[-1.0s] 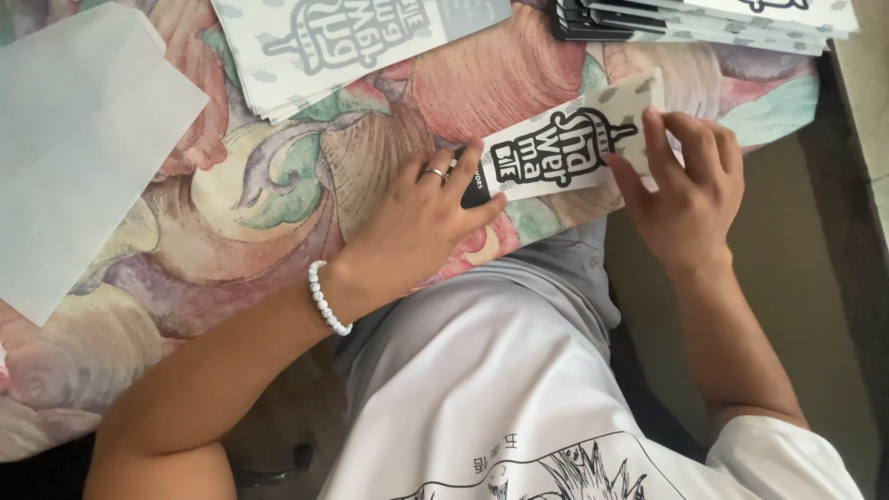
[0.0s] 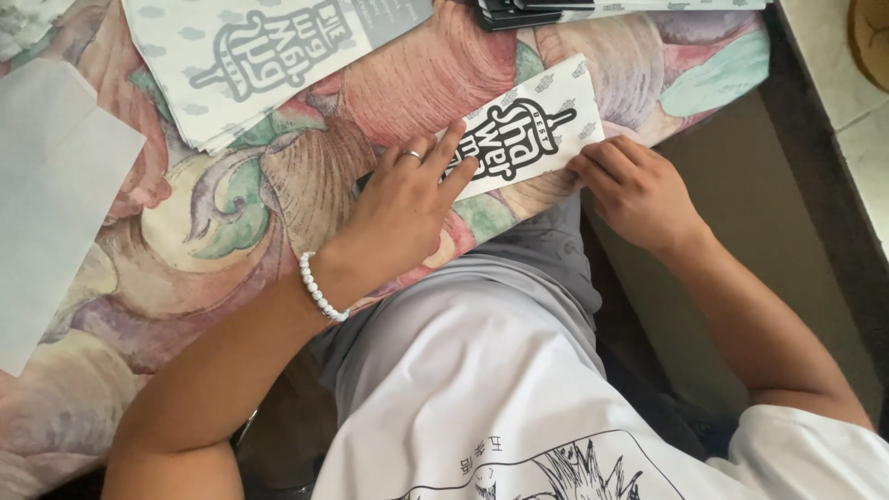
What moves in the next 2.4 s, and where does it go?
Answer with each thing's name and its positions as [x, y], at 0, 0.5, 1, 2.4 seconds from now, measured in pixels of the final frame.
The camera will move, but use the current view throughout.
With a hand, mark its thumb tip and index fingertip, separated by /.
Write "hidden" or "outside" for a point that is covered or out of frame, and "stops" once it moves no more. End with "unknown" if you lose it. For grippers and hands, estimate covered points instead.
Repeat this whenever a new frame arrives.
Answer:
left hand: [437, 194]/[474, 158] [438, 197]/[477, 165] [436, 197]/[479, 163] [445, 204]/[491, 171]
right hand: [587, 167]/[578, 164] [572, 169]/[567, 169] [574, 171]/[570, 165] [574, 179]/[558, 176]

